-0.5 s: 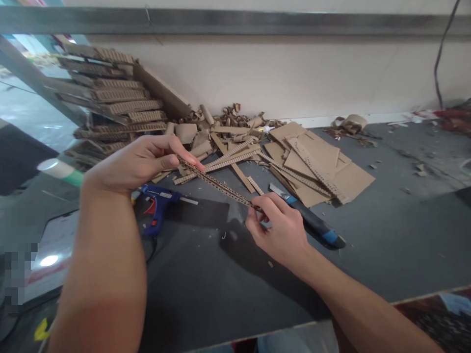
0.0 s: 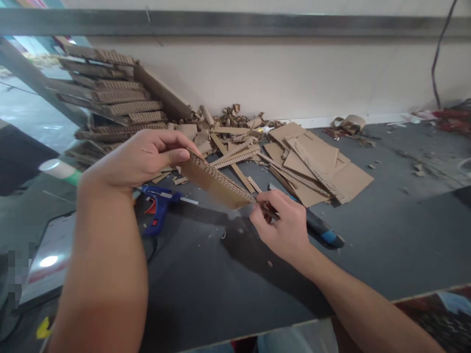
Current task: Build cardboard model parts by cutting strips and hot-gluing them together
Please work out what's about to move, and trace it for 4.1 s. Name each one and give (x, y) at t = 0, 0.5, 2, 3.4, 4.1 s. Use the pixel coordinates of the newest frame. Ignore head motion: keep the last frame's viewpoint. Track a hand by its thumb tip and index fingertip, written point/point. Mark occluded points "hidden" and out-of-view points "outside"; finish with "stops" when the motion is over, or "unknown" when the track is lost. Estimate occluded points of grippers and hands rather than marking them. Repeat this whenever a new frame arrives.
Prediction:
small flat cardboard rectangle: (213, 186) (233, 226) stops
black and blue utility knife: (316, 226) (316, 226) (316, 226) (298, 211) (249, 205)
corrugated cardboard strip: (223, 179) (252, 153) (243, 204) (228, 203) (218, 198)
left hand: (197, 155)/(198, 157) (201, 182)/(199, 183) (240, 204)/(238, 209) (229, 200)/(232, 201) (224, 196)/(222, 197)
right hand: (260, 206)/(257, 211) (270, 193)/(270, 198) (252, 206)/(245, 208) (300, 219)/(305, 210) (254, 211)/(248, 203)

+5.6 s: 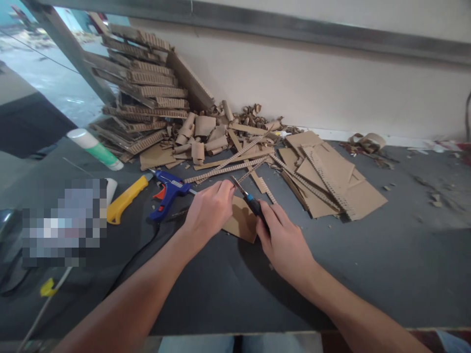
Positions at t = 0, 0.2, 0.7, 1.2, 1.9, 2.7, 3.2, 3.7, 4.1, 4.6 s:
black and blue utility knife: (255, 207) (255, 206) (254, 206) (254, 207) (251, 211) (267, 231) stops
corrugated cardboard strip: (235, 184) (237, 186) (235, 185) (234, 184) (236, 195) hidden hidden (243, 195) (234, 186) (231, 179)
long corrugated cardboard strip: (224, 171) (224, 171) (224, 171) (224, 171) (224, 171) (224, 171) (224, 171) (233, 168) (273, 149) (314, 162)
left hand: (232, 189)/(230, 195) (233, 190)/(232, 195) (230, 188)/(229, 193) (227, 187)/(226, 191) (231, 183)/(229, 184) (235, 191)/(240, 184) (227, 194)/(234, 180) (234, 201)/(241, 191) (229, 193)/(231, 184) (234, 185)/(232, 184)
right hand: (260, 219)/(255, 204) (260, 218)/(256, 203) (259, 222)/(255, 205) (258, 222)/(254, 207) (256, 225)/(251, 211) (265, 195)/(257, 189) (275, 172)/(272, 167) (266, 173)/(263, 177) (321, 126)/(321, 121) (373, 93)/(376, 100)

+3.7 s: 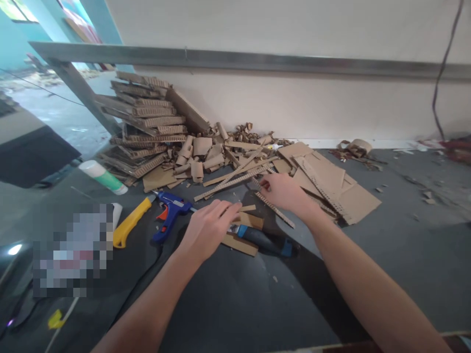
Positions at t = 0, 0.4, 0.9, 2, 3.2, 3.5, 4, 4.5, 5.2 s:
corrugated cardboard strip: (243, 209) (234, 201) (230, 196) (225, 228) (224, 245) (224, 246) (227, 243) (229, 237) (228, 236)
long corrugated cardboard strip: (232, 183) (265, 167) (299, 178) (244, 188) (234, 210) (241, 199) (242, 197) (239, 198) (236, 194)
left hand: (235, 215)/(241, 206) (230, 208)/(231, 200) (233, 201)/(232, 200) (241, 205)/(242, 206) (243, 214)/(239, 211) (244, 215)/(242, 214) (244, 211)/(237, 206) (247, 213)/(238, 198) (245, 210)/(237, 193)
right hand: (263, 185)/(261, 189) (305, 143)/(305, 137) (339, 118)/(343, 123) (233, 185)/(238, 188) (247, 193)/(224, 189) (251, 176)/(249, 169) (241, 185)/(245, 184) (238, 194)/(241, 188) (236, 196)/(238, 192)

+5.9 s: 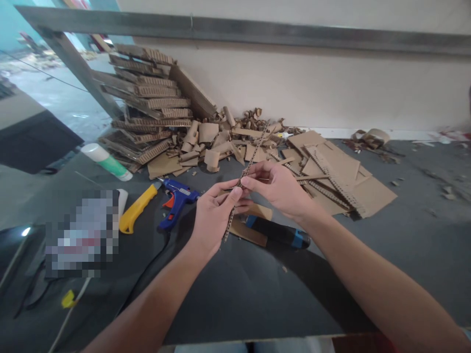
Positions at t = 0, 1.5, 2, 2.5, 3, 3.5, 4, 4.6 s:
black and blue utility knife: (277, 232) (277, 232) (277, 232) (267, 225) (271, 205) (265, 209) stops
corrugated cardboard strip: (230, 216) (247, 210) (257, 206) hidden hidden hidden hidden hidden
long corrugated cardboard strip: (244, 176) (277, 193) (284, 201) (255, 176) (240, 170) (248, 171) (249, 170) (251, 176)
left hand: (244, 188)/(241, 183) (262, 212)/(263, 201) (260, 212)/(264, 207) (240, 194)/(240, 188) (226, 188)/(222, 184) (233, 192)/(230, 189) (234, 193)/(233, 190) (236, 193)/(235, 189)
right hand: (241, 179)/(245, 176) (267, 205)/(264, 200) (266, 212)/(266, 204) (260, 240)/(265, 221) (267, 210)/(268, 212) (261, 211)/(260, 217) (261, 213)/(266, 221) (258, 211)/(264, 225)

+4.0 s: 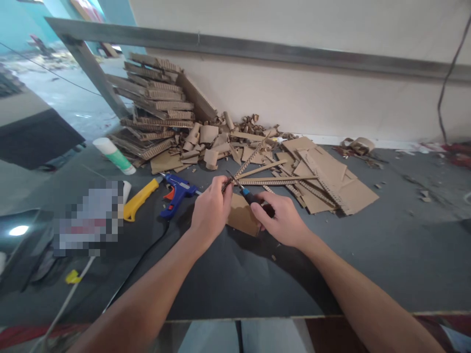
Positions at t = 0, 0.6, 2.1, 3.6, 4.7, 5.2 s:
black and blue utility knife: (256, 201) (253, 201) (259, 203) (253, 205) (259, 217) (259, 217)
long corrugated cardboard strip: (243, 168) (245, 173) (242, 173) (243, 181) (255, 187) (263, 166)
left hand: (229, 187)/(229, 185) (231, 187)/(230, 185) (227, 186)/(224, 185) (228, 189)/(226, 188) (249, 205)/(247, 204) (240, 192)/(239, 190)
right hand: (252, 204)/(257, 213) (250, 203)/(255, 216) (248, 207)/(257, 221) (248, 209)/(251, 222) (275, 189)/(271, 186) (284, 180)/(278, 183)

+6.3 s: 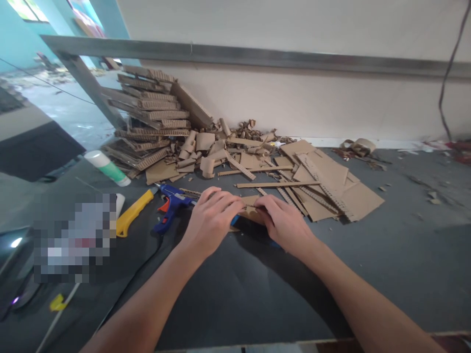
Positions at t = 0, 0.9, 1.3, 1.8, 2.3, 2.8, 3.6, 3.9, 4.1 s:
corrugated cardboard strip: (221, 203) (200, 204) (240, 211) (224, 201) (235, 205) (240, 204) (245, 206) (241, 205) (236, 204)
long corrugated cardboard strip: (249, 206) (249, 214) (247, 211) (236, 178) (247, 162) (258, 159) (265, 163) (265, 166) (256, 164)
left hand: (239, 207)/(246, 208) (250, 221)/(255, 211) (242, 216)/(248, 208) (238, 193)/(237, 193) (248, 204)/(245, 200) (255, 211)/(250, 209) (253, 211)/(259, 212) (246, 206)/(254, 212) (240, 208)/(248, 214)
right hand: (262, 210)/(255, 212) (256, 215)/(253, 221) (259, 207)/(257, 203) (269, 212)/(276, 213) (239, 233)/(246, 214) (243, 233)/(246, 214) (241, 237)/(249, 217) (240, 232)/(251, 224) (238, 238)/(244, 221)

